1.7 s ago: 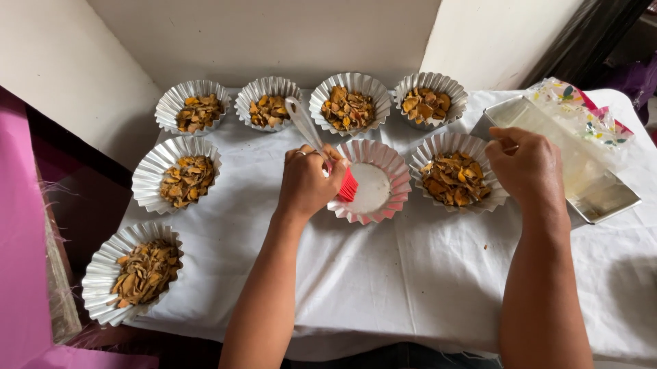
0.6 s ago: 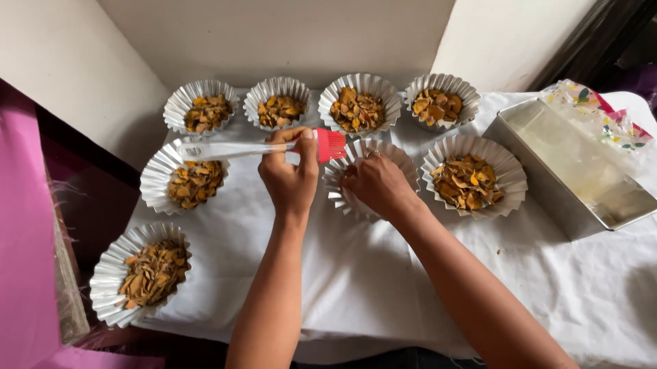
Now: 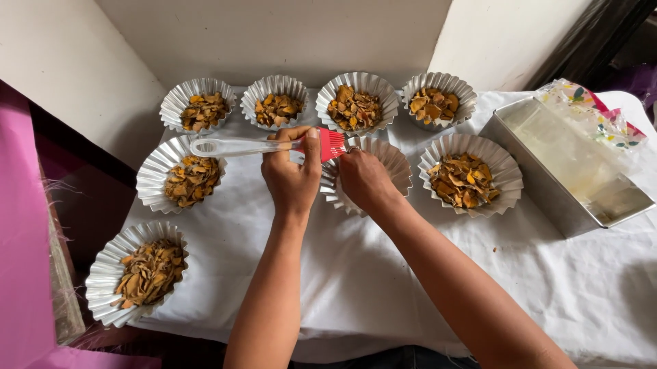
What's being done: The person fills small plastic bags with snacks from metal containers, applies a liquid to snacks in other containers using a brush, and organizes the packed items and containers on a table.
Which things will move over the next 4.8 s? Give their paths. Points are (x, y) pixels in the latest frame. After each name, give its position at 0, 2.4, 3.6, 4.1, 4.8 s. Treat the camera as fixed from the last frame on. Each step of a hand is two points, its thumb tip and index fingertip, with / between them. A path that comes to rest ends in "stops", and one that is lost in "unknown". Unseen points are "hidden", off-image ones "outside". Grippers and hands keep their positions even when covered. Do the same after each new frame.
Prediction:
red silicone brush with clear handle: (269, 147) (253, 149) (178, 137) (179, 141) (177, 164)
nearly empty fluted metal tin: (370, 175) (579, 304) stops
left hand: (310, 131)/(312, 131) (281, 138)/(294, 148) (178, 165)/(170, 164) (184, 153)/(161, 147) (398, 287)/(403, 276)

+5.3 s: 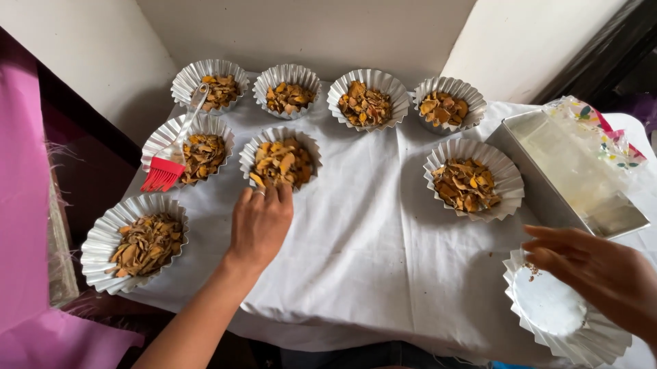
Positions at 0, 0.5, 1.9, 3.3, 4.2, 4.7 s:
fluted metal tin of thin brown slices: (135, 243) (135, 243) (372, 164) (381, 159) stops
small clear zip bag: hidden hidden hidden (469, 183) (490, 171) (483, 177)
left hand: (278, 191)/(278, 188) (227, 253)/(197, 230) (352, 198)/(361, 193) (430, 172)/(427, 183) (484, 178)/(469, 180) (474, 185)/(479, 164)
right hand: (533, 257)/(524, 234) outside/(650, 279) (567, 335)/(563, 293) (535, 334)/(560, 264) (440, 210)/(520, 134) (452, 189)/(512, 137)

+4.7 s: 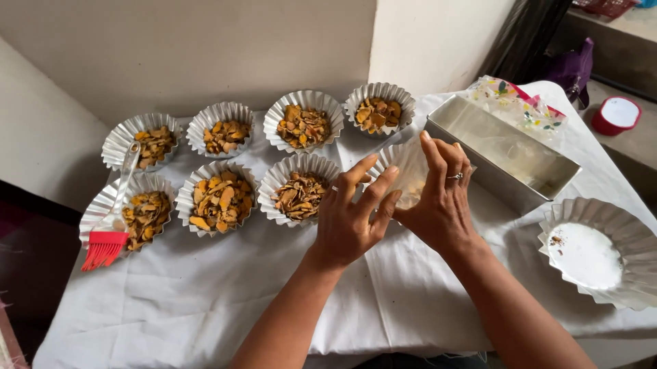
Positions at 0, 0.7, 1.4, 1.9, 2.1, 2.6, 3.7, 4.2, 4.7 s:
wide fluted metal tin of orange-brown slices: (400, 176) (400, 176) (385, 234) (391, 229) (388, 205) (379, 181) (373, 182) (339, 179) (342, 182)
small clear zip bag: (409, 179) (414, 181) (427, 175) (416, 173) (427, 162) (423, 162) (412, 172) (394, 177) (373, 171)
left hand: (398, 191)/(394, 172) (401, 210)/(402, 161) (372, 280)/(377, 285) (382, 239)/(383, 215) (385, 215)/(384, 185) (374, 200)/(361, 172) (245, 297)/(218, 269) (333, 218)/(333, 214) (338, 187)/(341, 177)
right hand: (392, 193)/(424, 136) (397, 193)/(420, 143) (400, 221)/(429, 137) (407, 213)/(411, 140) (410, 196)/(431, 122) (400, 208)/(428, 123) (393, 205)/(412, 143) (381, 207)/(392, 141) (374, 204)/(375, 139)

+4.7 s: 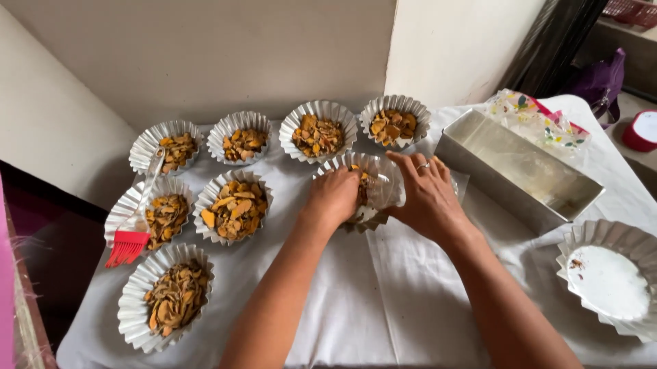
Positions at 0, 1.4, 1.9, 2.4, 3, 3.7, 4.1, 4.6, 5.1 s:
small clear zip bag: (386, 183) (385, 180) (383, 180) (378, 187) (382, 189) (396, 173) (394, 175) (394, 175) (392, 182)
left hand: (350, 197)/(354, 187) (347, 173)/(363, 169) (355, 163)/(362, 151) (374, 172)/(364, 176) (373, 172)/(369, 169) (359, 211)/(346, 186) (362, 202)/(350, 194) (359, 175)/(348, 184) (375, 171)/(374, 163)
right hand: (386, 216)/(389, 152) (366, 224)/(390, 144) (364, 225)/(388, 143) (361, 233)/(379, 148) (362, 221)/(377, 151) (383, 197)/(396, 141) (382, 199)/(392, 146) (382, 200)/(394, 146) (373, 208)/(385, 147)

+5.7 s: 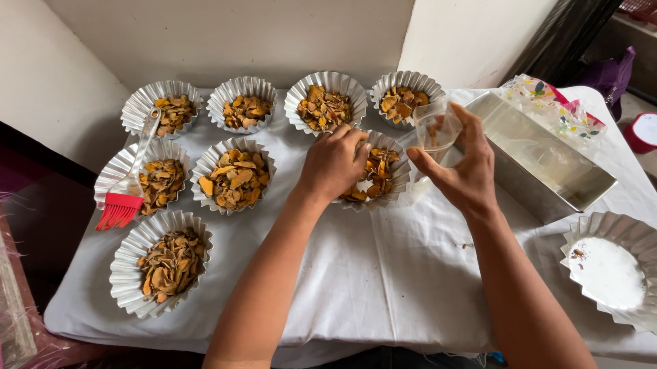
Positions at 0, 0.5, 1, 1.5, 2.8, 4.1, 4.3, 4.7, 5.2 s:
small clear zip bag: (436, 133) (428, 143) (409, 154) (409, 154) (410, 146) (389, 115) (389, 114) (394, 120) (390, 119)
left hand: (367, 145)/(368, 139) (385, 192)/(374, 154) (386, 191)/(376, 165) (383, 170)/(368, 165) (382, 140)/(383, 141) (371, 128)/(377, 128) (370, 127)/(376, 126) (369, 127)/(374, 134) (370, 131)/(371, 142)
right hand: (408, 156)/(453, 104) (401, 164)/(441, 105) (388, 185)/(411, 120) (393, 184)/(414, 118) (381, 173)/(421, 112) (433, 134)/(438, 119) (433, 132)/(434, 122) (440, 133)/(435, 139) (434, 126)/(456, 113)

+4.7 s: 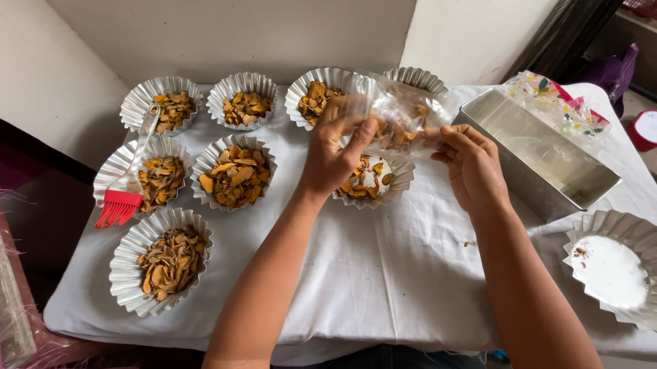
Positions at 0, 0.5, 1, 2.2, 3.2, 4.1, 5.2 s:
small clear zip bag: (398, 115) (395, 114) (416, 142) (450, 125) (421, 144) (416, 147) (401, 151)
left hand: (373, 122)/(378, 129) (375, 125)/(375, 137) (416, 157)/(422, 144) (352, 189)/(332, 174) (363, 178)/(347, 176) (368, 181)/(354, 170) (374, 135)/(360, 123)
right hand: (445, 128)/(440, 134) (439, 121)/(462, 108) (403, 160)/(442, 107) (420, 143)/(460, 106) (402, 171)/(432, 120) (397, 174)/(424, 121) (389, 176)/(413, 123)

